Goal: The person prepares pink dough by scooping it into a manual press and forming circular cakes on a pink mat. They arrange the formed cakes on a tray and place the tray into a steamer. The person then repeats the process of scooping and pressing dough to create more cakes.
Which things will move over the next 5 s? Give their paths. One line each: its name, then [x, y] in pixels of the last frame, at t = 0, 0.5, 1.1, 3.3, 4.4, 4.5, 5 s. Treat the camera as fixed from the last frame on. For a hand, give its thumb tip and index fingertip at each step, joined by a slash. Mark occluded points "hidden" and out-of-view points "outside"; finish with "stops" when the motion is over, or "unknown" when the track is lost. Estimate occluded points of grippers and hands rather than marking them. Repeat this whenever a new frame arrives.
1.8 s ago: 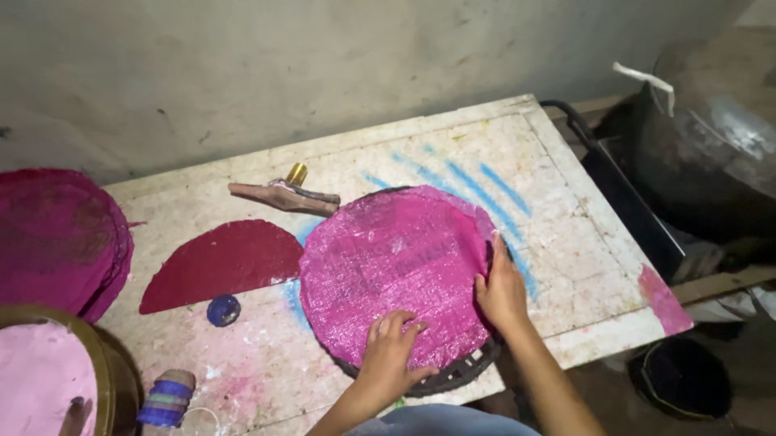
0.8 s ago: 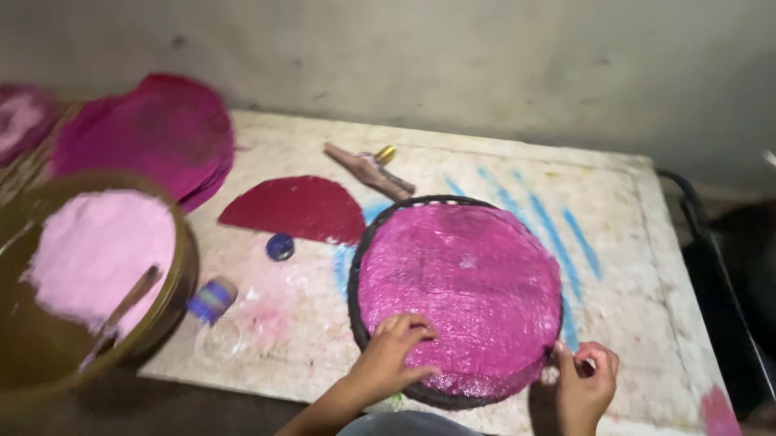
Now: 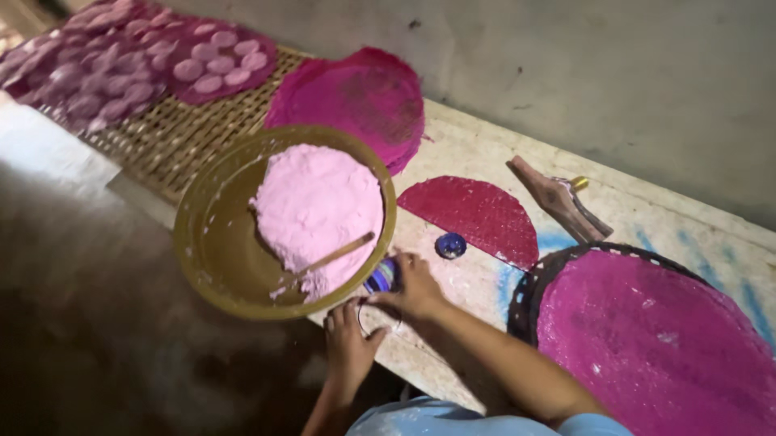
blue striped small container: [383, 275] [448, 227] [394, 209] [387, 194] [387, 194] [387, 194] hidden
white ring mold: [380, 316] [375, 302] [390, 302] [562, 329] stops
olive basin of pink dough: [285, 223] [285, 223] [285, 223] [285, 223] [287, 204] [294, 212] [325, 260]
wooden dough press with brass barrel: [559, 199] [559, 199] [559, 199] [352, 341] hidden hidden [151, 223]
left hand: [389, 331]/[357, 296] [385, 322]/[368, 267] [395, 322]/[380, 271] [335, 346]/[354, 330] [257, 215]/[266, 210] [235, 208]/[242, 204] [177, 234]/[177, 236]
right hand: [376, 300]/[394, 252] [461, 222]/[461, 221] [403, 203]/[393, 201] unknown

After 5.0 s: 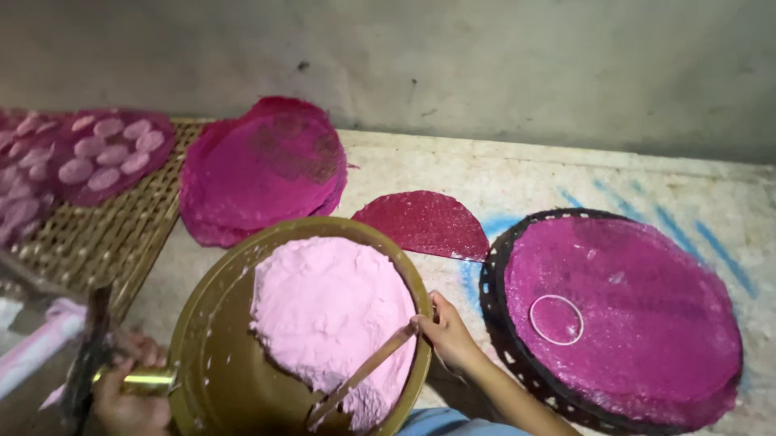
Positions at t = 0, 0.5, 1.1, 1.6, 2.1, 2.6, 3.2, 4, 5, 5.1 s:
olive basin of pink dough: [301, 337] [312, 331] [321, 321] stops
wooden spatula: [364, 372] [364, 372] [363, 336] [357, 374] [408, 347] [388, 307] [350, 331] [335, 309] [378, 358] [378, 358]
wooden dough press with brass barrel: [87, 357] [107, 354] [219, 362] [328, 315] [314, 297] [358, 288] [328, 308] [279, 269] [592, 368] [626, 393]
left hand: [124, 366]/[125, 367] [153, 354]/[153, 336] [242, 377]/[232, 365] [321, 313]/[298, 297] [317, 306]/[281, 287] [374, 317]/[349, 283] [329, 326]/[305, 294] [278, 301]/[213, 273] [648, 425]/[627, 385] outside/[665, 401]
right hand: [414, 317]/[416, 309] [419, 286]/[423, 273] [411, 337]/[387, 328] [402, 361]/[391, 350] [458, 316]/[423, 323] [438, 288]/[404, 287] [398, 319]/[363, 306] [362, 318]/[340, 297] outside outside

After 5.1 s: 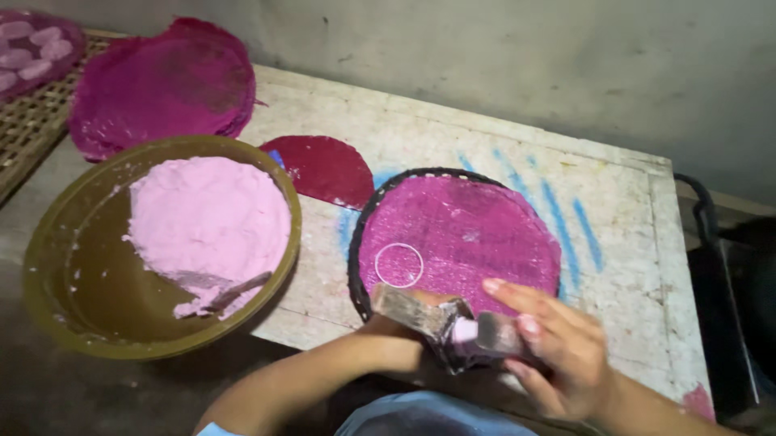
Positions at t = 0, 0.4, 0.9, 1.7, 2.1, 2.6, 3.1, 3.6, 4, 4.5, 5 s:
black perforated round tray: [453, 248] [453, 248] [456, 273] [429, 228] stops
white ring mold: [399, 265] [399, 265] [399, 265] [399, 265] [399, 265] [399, 265] [399, 265] [399, 265] [413, 276] [411, 234] [403, 236]
wooden dough press with brass barrel: [463, 332] [470, 311] [553, 275] [442, 256] [415, 255] [424, 244] [433, 255] [424, 241] [477, 233] [562, 268] [436, 233]
left hand: [460, 366]/[462, 330] [472, 336]/[481, 309] [371, 289]/[357, 262] [352, 208]/[366, 199] [328, 214]/[338, 216] [345, 199]/[357, 203] [354, 209]/[366, 212] [343, 191]/[360, 196] [408, 295]/[405, 240] [412, 267]/[404, 207] [344, 166]/[382, 166]
right hand: [504, 352]/[514, 313] [521, 360]/[492, 304] [553, 344]/[532, 306] [485, 259]/[485, 308] [443, 258]/[463, 299] [454, 254]/[471, 279] [462, 261]/[481, 298] [457, 256]/[470, 276] [525, 272]/[489, 287] [599, 314]/[543, 296] [478, 236]/[479, 278]

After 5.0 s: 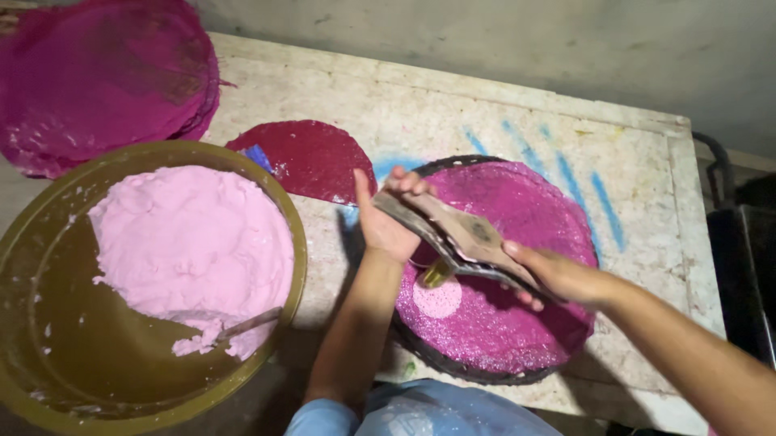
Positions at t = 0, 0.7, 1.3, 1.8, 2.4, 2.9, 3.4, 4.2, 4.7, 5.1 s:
wooden spatula: [245, 326] [245, 326] [245, 326] [245, 326] [245, 326] [231, 312] [220, 301] [277, 306] [257, 222] [247, 233]
wooden dough press with brass barrel: [467, 245] [439, 213] [454, 214] [436, 343] outside [33, 313] [8, 301] [38, 285] [152, 270] [123, 256]
left hand: [355, 172]/[401, 170] [343, 183]/[363, 189] [355, 172]/[378, 176] [474, 353]/[485, 301] [242, 411]/[252, 409] [78, 349]/[104, 323] [51, 294]/[26, 286] [80, 289]/[46, 277] [165, 281]/[137, 236] [153, 271]/[147, 252]
right hand: [512, 243]/[512, 287] [473, 218]/[497, 237] [497, 211]/[517, 243] [560, 398]/[573, 319] [456, 425]/[466, 393] [211, 254]/[180, 228] [244, 300]/[228, 285] [296, 320]/[283, 321] [261, 241]/[252, 229] [269, 262]/[239, 240]

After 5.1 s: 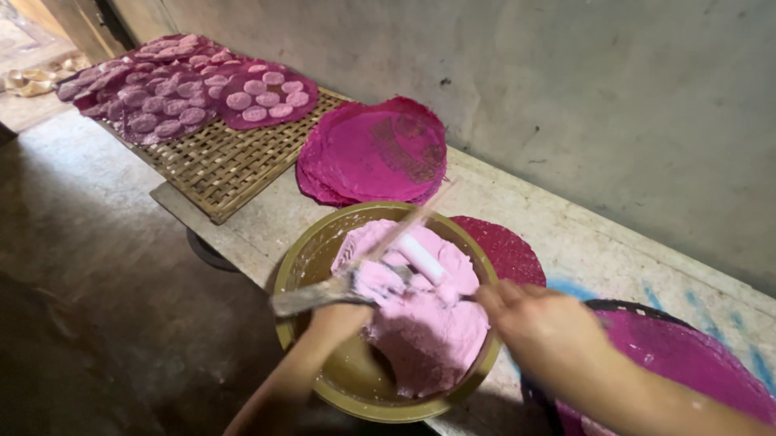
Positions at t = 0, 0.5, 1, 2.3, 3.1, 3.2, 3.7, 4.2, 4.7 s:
wooden spatula: [458, 297] [430, 283] [432, 302] [421, 284] [402, 362] stops
wooden dough press with brass barrel: [373, 274] [362, 256] [367, 273] [366, 271] [548, 369] [584, 395] outside outside [648, 360]
left hand: [387, 294]/[386, 278] [374, 266]/[359, 230] [373, 268]/[358, 229] [369, 278]/[359, 234] [496, 409]/[509, 409] [539, 432]/[547, 414] outside [658, 345]/[724, 313] [562, 266]/[582, 276]
right hand: [501, 328]/[483, 301] [453, 316]/[442, 295] [457, 313]/[445, 304] [445, 310]/[438, 296] [673, 353]/[647, 273] [738, 385]/[720, 299] outside outside [701, 393]/outside

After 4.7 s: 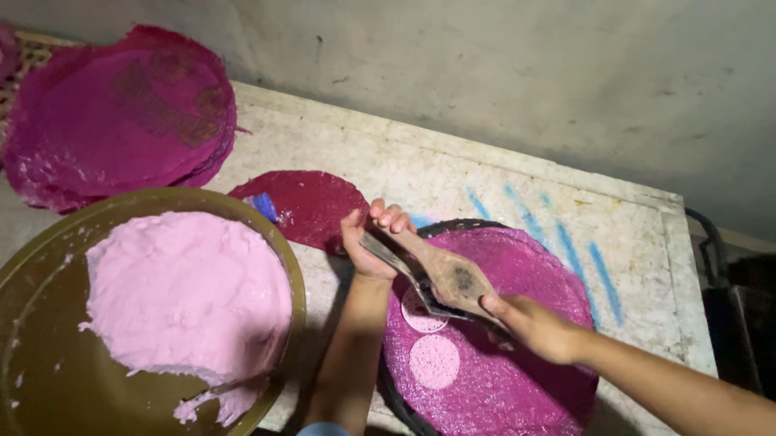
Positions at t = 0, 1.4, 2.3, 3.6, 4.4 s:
white ring mold: [424, 311] [436, 307] [460, 325] [503, 343] [503, 343]
wooden dough press with brass barrel: [446, 281] [588, 329] [643, 371] [648, 383] [619, 370]
left hand: [355, 211]/[374, 218] [406, 329]/[413, 300] [426, 319]/[432, 288] [382, 288]/[383, 267] [407, 338]/[406, 303]
right hand: [489, 295]/[494, 338] [628, 402]/[555, 345] outside/[611, 381] outside/[588, 381] outside/[569, 376]

